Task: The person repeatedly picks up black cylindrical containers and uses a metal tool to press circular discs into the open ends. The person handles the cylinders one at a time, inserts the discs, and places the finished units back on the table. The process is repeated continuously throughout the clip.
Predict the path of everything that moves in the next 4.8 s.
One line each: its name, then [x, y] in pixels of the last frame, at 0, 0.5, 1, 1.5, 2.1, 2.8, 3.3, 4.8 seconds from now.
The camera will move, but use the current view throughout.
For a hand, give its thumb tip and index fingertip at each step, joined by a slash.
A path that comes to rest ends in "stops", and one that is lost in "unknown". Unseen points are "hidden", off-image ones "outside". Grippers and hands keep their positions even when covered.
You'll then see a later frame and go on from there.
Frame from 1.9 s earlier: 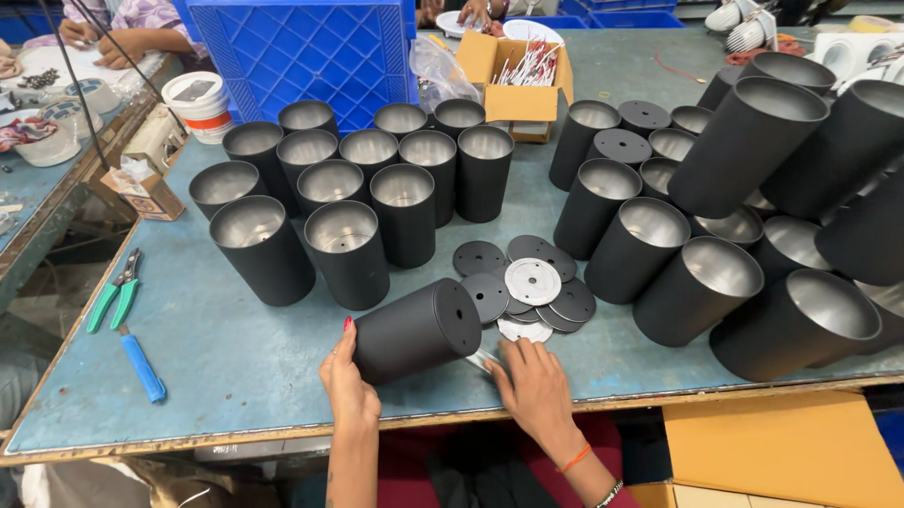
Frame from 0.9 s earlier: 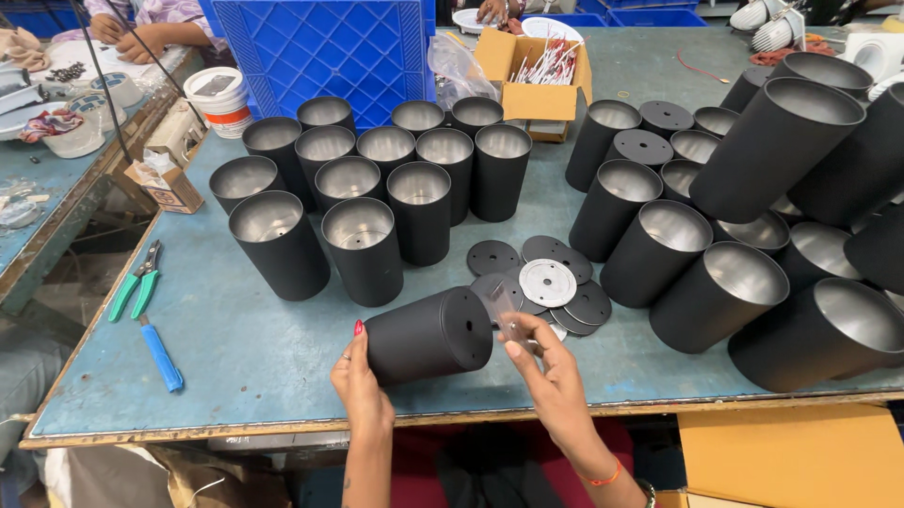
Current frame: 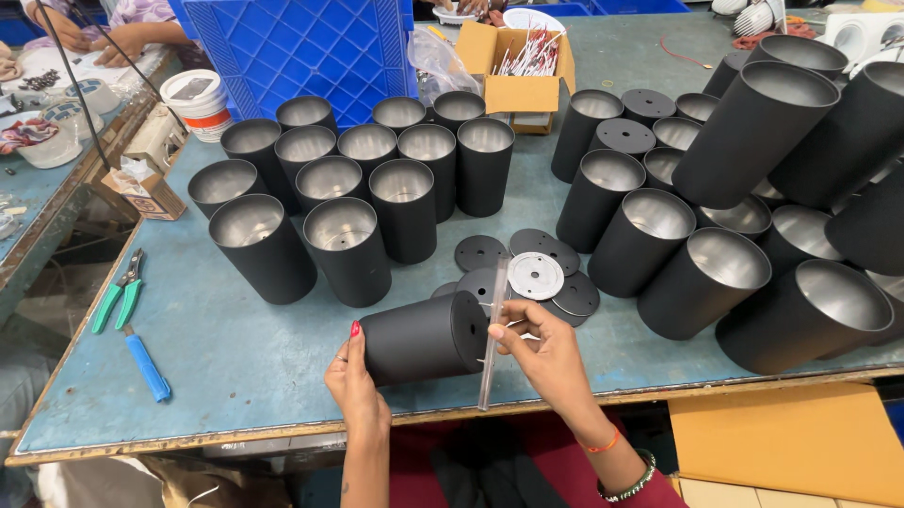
black cylindrical housing: [421, 340] [420, 350] [417, 344] [409, 348] [449, 359] [399, 368] [399, 345] [408, 343]
metal bar tool with two pins: [493, 334] [486, 349] [485, 342] [470, 350] [512, 360] [431, 375] [442, 330] [487, 350]
black disc with holes: [472, 330] [471, 348] [471, 343] [451, 349] hidden hidden [430, 340] [482, 338]
left hand: [357, 330]/[372, 330] [361, 336]/[378, 338] [351, 320]/[370, 349] [338, 325]/[364, 354] [400, 336]/[418, 350] [351, 323]/[374, 339] [359, 304]/[378, 319] [351, 317]/[375, 326]
right hand: [493, 329]/[496, 307] [479, 337]/[487, 291] [478, 309]/[486, 285] [463, 322]/[474, 281] [516, 331]/[500, 317] [415, 391]/[413, 348] [499, 391]/[464, 388] [504, 352]/[466, 321]

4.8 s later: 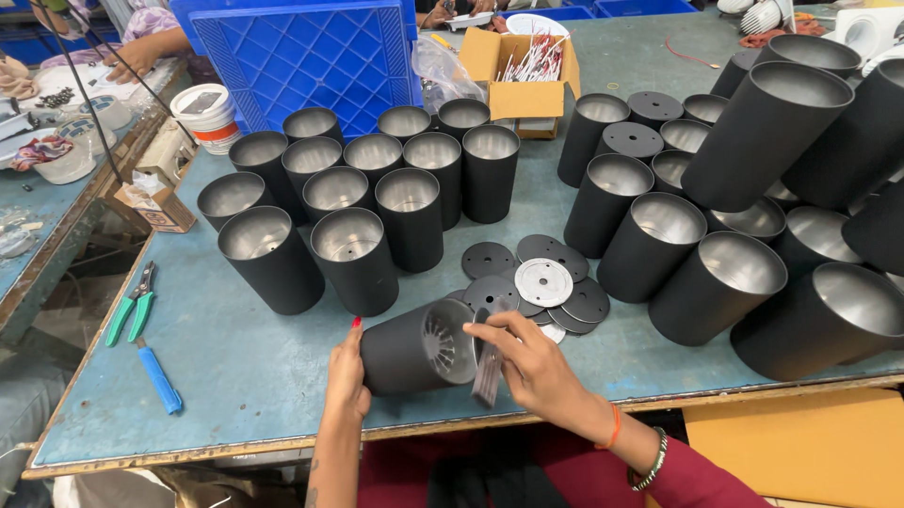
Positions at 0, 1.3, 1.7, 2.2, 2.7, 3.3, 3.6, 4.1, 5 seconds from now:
black cylindrical housing: [414, 349] [396, 350] [397, 348] [434, 315] [490, 199] [495, 175] stops
metal bar tool with two pins: [492, 356] [511, 318] [602, 320] [597, 319] [600, 313] stops
black disc with holes: [487, 343] [509, 328] [530, 324] [572, 285] stops
left hand: [357, 324]/[381, 332] [337, 349]/[361, 347] [339, 348]/[363, 339] [414, 307]/[402, 298] [501, 214]/[512, 188] [499, 189]/[509, 155] [508, 259]/[508, 231] [490, 261]/[477, 235] [471, 293]/[455, 276]
right hand: [509, 358]/[470, 327] [496, 326]/[480, 310] [584, 320]/[576, 294] [579, 319]/[571, 295] [583, 316]/[575, 293] stops

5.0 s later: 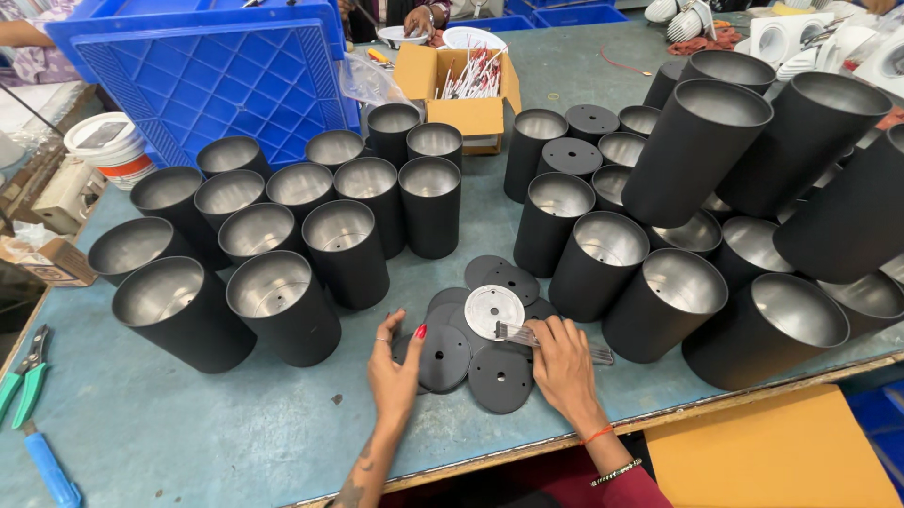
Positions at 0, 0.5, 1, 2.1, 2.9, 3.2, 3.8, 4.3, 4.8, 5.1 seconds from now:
metal bar tool with two pins: [554, 343] [557, 343] [561, 340] [560, 336] [564, 334] [568, 332] [570, 326] stops
black disc with holes: [439, 356] [478, 356] [502, 378] [503, 374] [504, 376] [504, 374] [503, 380] stops
black disc with holes: [408, 358] [445, 327] [442, 338] stops
left hand: [420, 335]/[402, 316] [480, 352]/[458, 330] [543, 394]/[501, 344] [541, 396]/[519, 352] [535, 401]/[519, 362] [533, 399]/[520, 366] [532, 404]/[520, 370] [451, 405]/[452, 393] [397, 413]/[397, 401] [400, 414]/[399, 403]
right hand: [539, 346]/[529, 326] [541, 344]/[531, 323] [546, 338]/[540, 320] [553, 340]/[566, 314] [559, 337]/[563, 321] [562, 339]/[564, 315] [569, 331]/[571, 313] stops

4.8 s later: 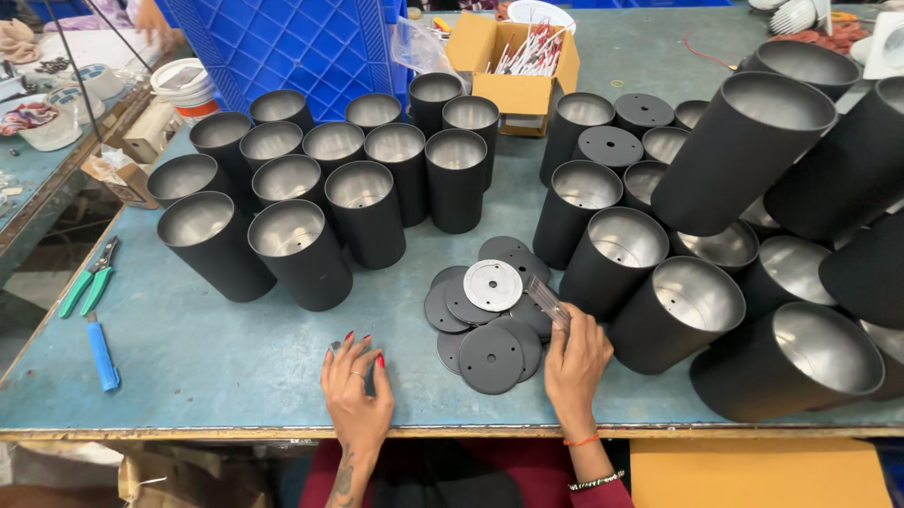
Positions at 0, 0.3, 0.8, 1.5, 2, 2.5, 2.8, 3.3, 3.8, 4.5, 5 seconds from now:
black cylindrical housing: [739, 154] [739, 154] [739, 154] [739, 154] [739, 154] [739, 154] [739, 154] [640, 187] [409, 278] [404, 391] [372, 368]
metal bar tool with two pins: [561, 315] [565, 314] [571, 316] [571, 316] [531, 313] [542, 311] [554, 331] [560, 325] [555, 311] [557, 329] [530, 370]
left hand: [376, 363]/[378, 353] [380, 365]/[380, 356] [386, 367]/[387, 358] [392, 374]/[393, 366] [394, 375]/[395, 367] [428, 334]/[429, 314] [660, 221]/[676, 144] [671, 235]/[662, 207] [353, 254]/[361, 254] [360, 338]/[368, 361] [326, 325]/[338, 345]
right hand: [556, 322]/[562, 306] [560, 320]/[565, 303] [567, 320]/[572, 303] [562, 316]/[573, 305] [531, 325]/[541, 311] [536, 319]/[549, 315] [540, 321]/[554, 315] [547, 317]/[559, 316] [547, 319]/[558, 320] [543, 358]/[548, 332] [533, 389]/[532, 365]

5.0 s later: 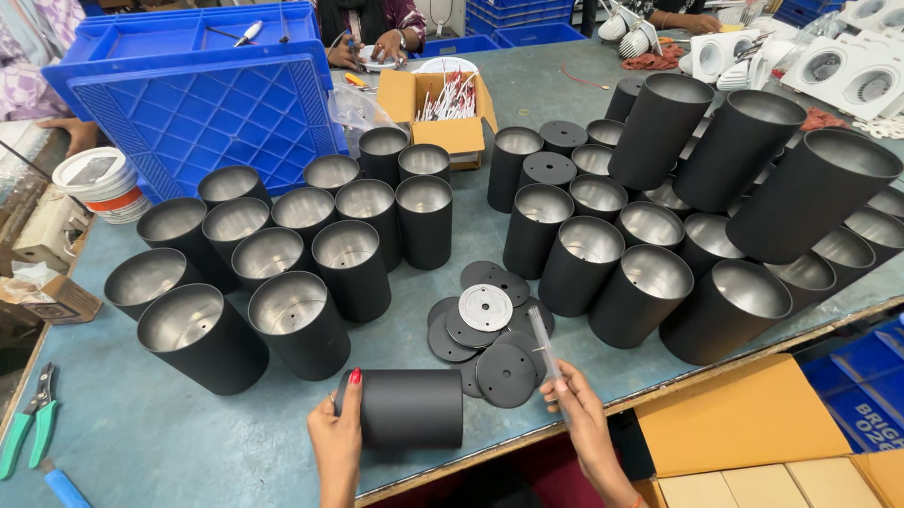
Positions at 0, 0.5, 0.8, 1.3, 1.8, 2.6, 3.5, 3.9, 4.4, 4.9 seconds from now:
black cylindrical housing: [403, 409] [403, 412] [403, 412] [402, 416] [404, 399] [459, 428] [449, 424] [447, 424] [437, 423] [435, 425]
metal bar tool with two pins: [551, 367] [543, 382] [557, 383] [554, 386] [559, 385] [528, 406] [549, 398] [542, 402] [531, 410] [525, 415]
black disc with holes: hidden hidden hidden hidden [428, 388] [512, 453] [497, 441] [495, 441] [477, 433] [477, 436]
left hand: [357, 378]/[370, 395] [354, 381]/[366, 392] [354, 381]/[366, 392] [339, 401]/[358, 414] [342, 389]/[363, 392] [398, 371]/[412, 404] [383, 369]/[396, 402] [381, 369]/[394, 403] [368, 374]/[390, 397] [364, 377]/[383, 406]
right hand: [560, 382]/[550, 362] [547, 394]/[536, 377] [558, 388]/[546, 377] [557, 388]/[542, 380] [561, 389]/[549, 379] [531, 418]/[525, 400] [550, 414]/[545, 393] [543, 417]/[538, 398] [533, 425]/[529, 405] [525, 430]/[521, 408]

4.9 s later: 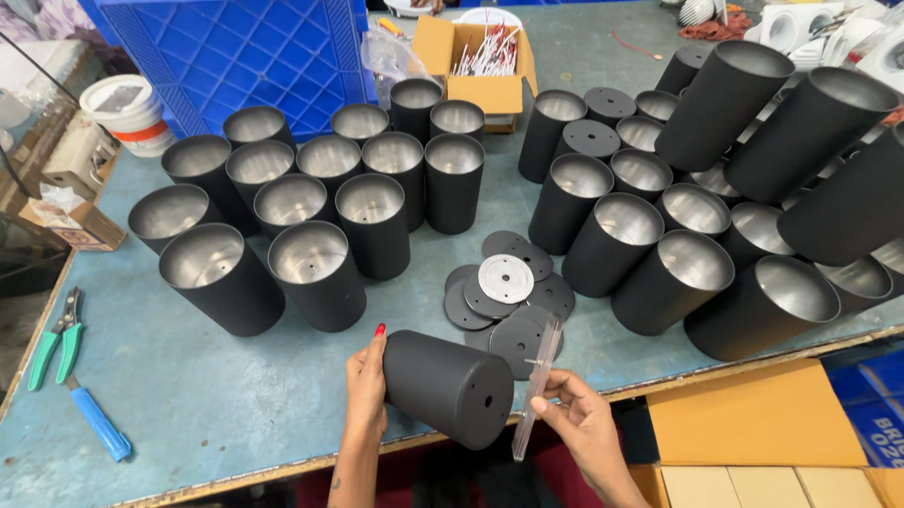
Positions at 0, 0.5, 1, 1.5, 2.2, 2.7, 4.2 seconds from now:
black cylindrical housing: [445, 387] [444, 383] [444, 385] [447, 383] [429, 363] [433, 351] [443, 358]
metal bar tool with two pins: [537, 388] [532, 383] [507, 396] [497, 376] [458, 374] [482, 362] [503, 383]
black disc with holes: [486, 402] [485, 396] [492, 404] hidden hidden [468, 360] [494, 372]
left hand: [380, 333]/[396, 362] [377, 334]/[392, 363] [383, 330]/[395, 363] [396, 324]/[406, 356] [388, 313]/[407, 334] [379, 311]/[402, 327] [381, 318]/[400, 342]
right hand: [536, 402]/[534, 381] [529, 404]/[531, 382] [507, 417]/[515, 383] [494, 389]/[502, 346] [443, 391]/[441, 344] [507, 427]/[478, 417] [515, 391]/[497, 394]

